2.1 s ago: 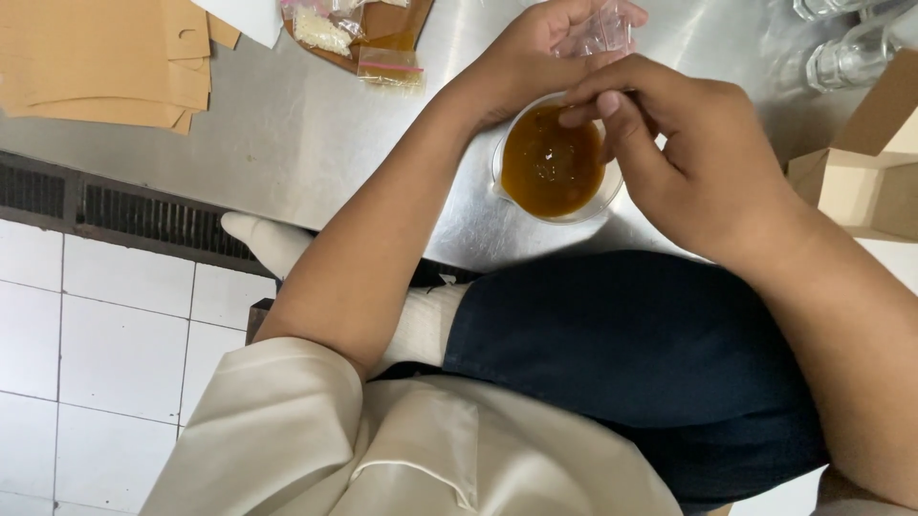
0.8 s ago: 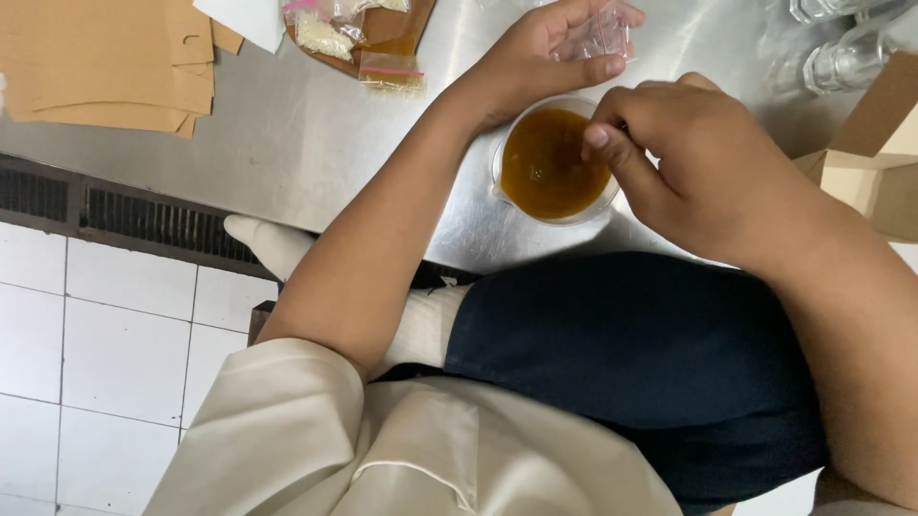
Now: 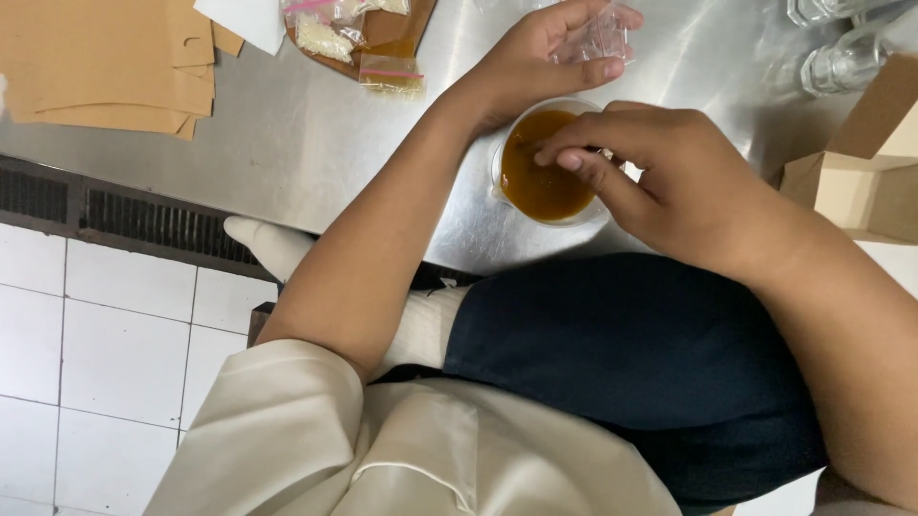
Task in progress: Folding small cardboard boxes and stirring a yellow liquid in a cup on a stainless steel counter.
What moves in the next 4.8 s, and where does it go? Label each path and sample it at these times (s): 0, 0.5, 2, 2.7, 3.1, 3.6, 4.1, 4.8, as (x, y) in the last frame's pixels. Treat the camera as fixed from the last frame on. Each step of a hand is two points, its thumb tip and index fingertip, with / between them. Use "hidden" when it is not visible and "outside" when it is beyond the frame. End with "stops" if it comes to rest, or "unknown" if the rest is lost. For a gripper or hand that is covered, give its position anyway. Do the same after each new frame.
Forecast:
long metal spoon: (577, 149) (560, 166) (571, 171) (581, 127) (565, 171) (582, 155) (592, 133) (572, 140)
left hand: (622, 70)/(637, 21) (622, 72)/(638, 17) (622, 72)/(638, 15) (624, 72)/(640, 18) (624, 71)/(639, 13) (627, 73)/(646, 31) (608, 20)/outside (602, 27)/outside
right hand: (572, 158)/(548, 155) (572, 176)/(550, 173) (584, 174)/(577, 178) (606, 120)/(582, 111) (580, 171)/(551, 163) (587, 163)/(565, 164) (606, 132)/(583, 138) (612, 129)/(587, 118)

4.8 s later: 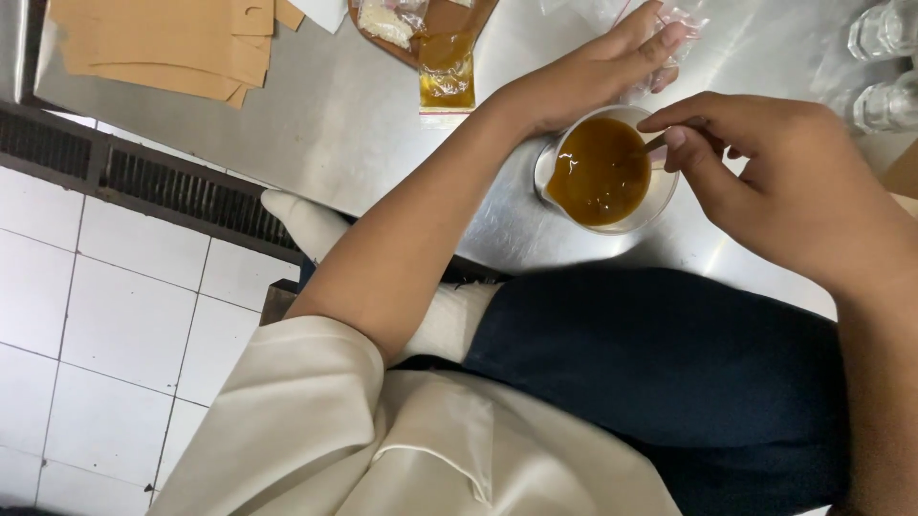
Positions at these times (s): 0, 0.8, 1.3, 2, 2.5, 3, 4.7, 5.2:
small clear zip bag: (668, 32) (665, 29) (662, 27) (695, 67) (702, 68) (676, 34) (631, 37) (639, 65)
right hand: (676, 139)/(649, 126) (681, 124)/(675, 104) (730, 94)/(759, 12) (764, 92)/(750, 80) (749, 89)/(753, 80) (796, 64)/(805, 25) unknown

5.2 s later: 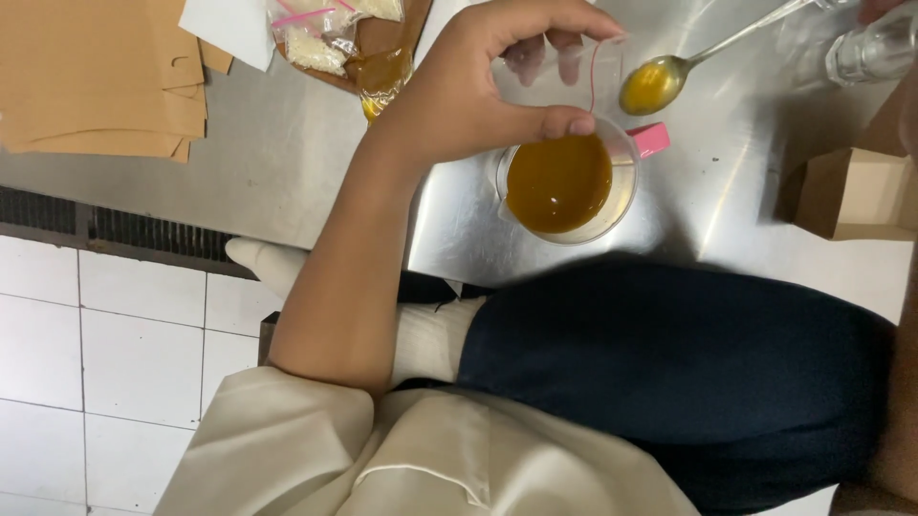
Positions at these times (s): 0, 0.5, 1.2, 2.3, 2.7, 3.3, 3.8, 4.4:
long metal spoon: hidden (680, 44) (641, 49) (544, 54) (627, 81) (626, 104) (609, 121) (656, 123)
small clear zip bag: (562, 75) (592, 77) (595, 89) (477, 105) (480, 128) (508, 154) (509, 153) (504, 160)
left hand: (601, 124)/(615, 40) (624, 117)/(629, 36) (634, 141)/(631, 45) (513, 115)/(511, 76) (519, 173)/(510, 91) (540, 221)/(538, 95) (544, 210)/(533, 82) (543, 208)/(540, 127)

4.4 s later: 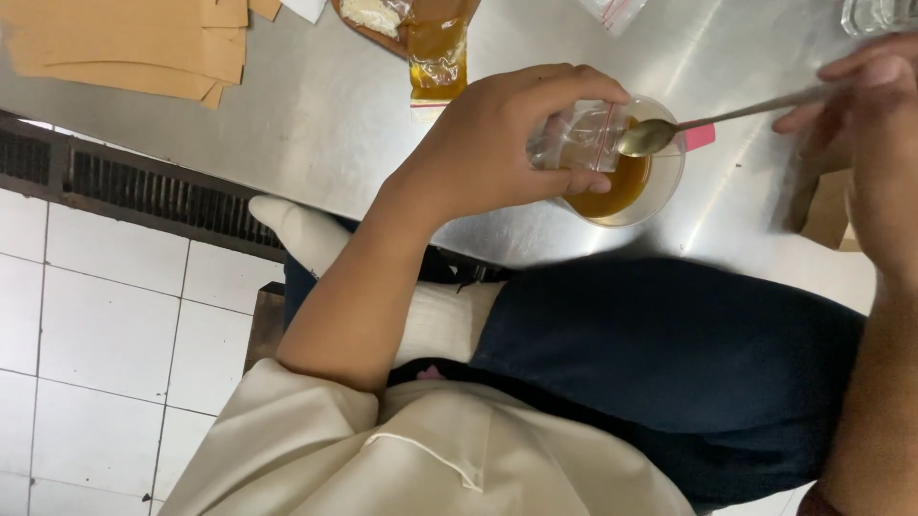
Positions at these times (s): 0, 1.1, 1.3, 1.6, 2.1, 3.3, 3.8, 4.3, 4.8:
long metal spoon: (739, 113) (722, 99) (731, 98) (724, 96) (753, 81) (683, 108) (673, 104) stops
left hand: (610, 188)/(624, 106) (602, 202)/(626, 107) (606, 201)/(627, 108) (604, 198)/(625, 107) (602, 188)/(620, 96) (609, 184)/(618, 112) (611, 187)/(621, 115) (603, 193)/(606, 111) (611, 184)/(615, 115)
right hand: (881, 56)/(834, 68) (801, 39)/(762, 68) (834, 30)/(799, 58) (841, 22)/(792, 52) (890, 37)/(845, 91) (769, 78)/(726, 89) (789, 82)/(736, 93) (796, 62)/(747, 83) (798, 67)/(742, 83)

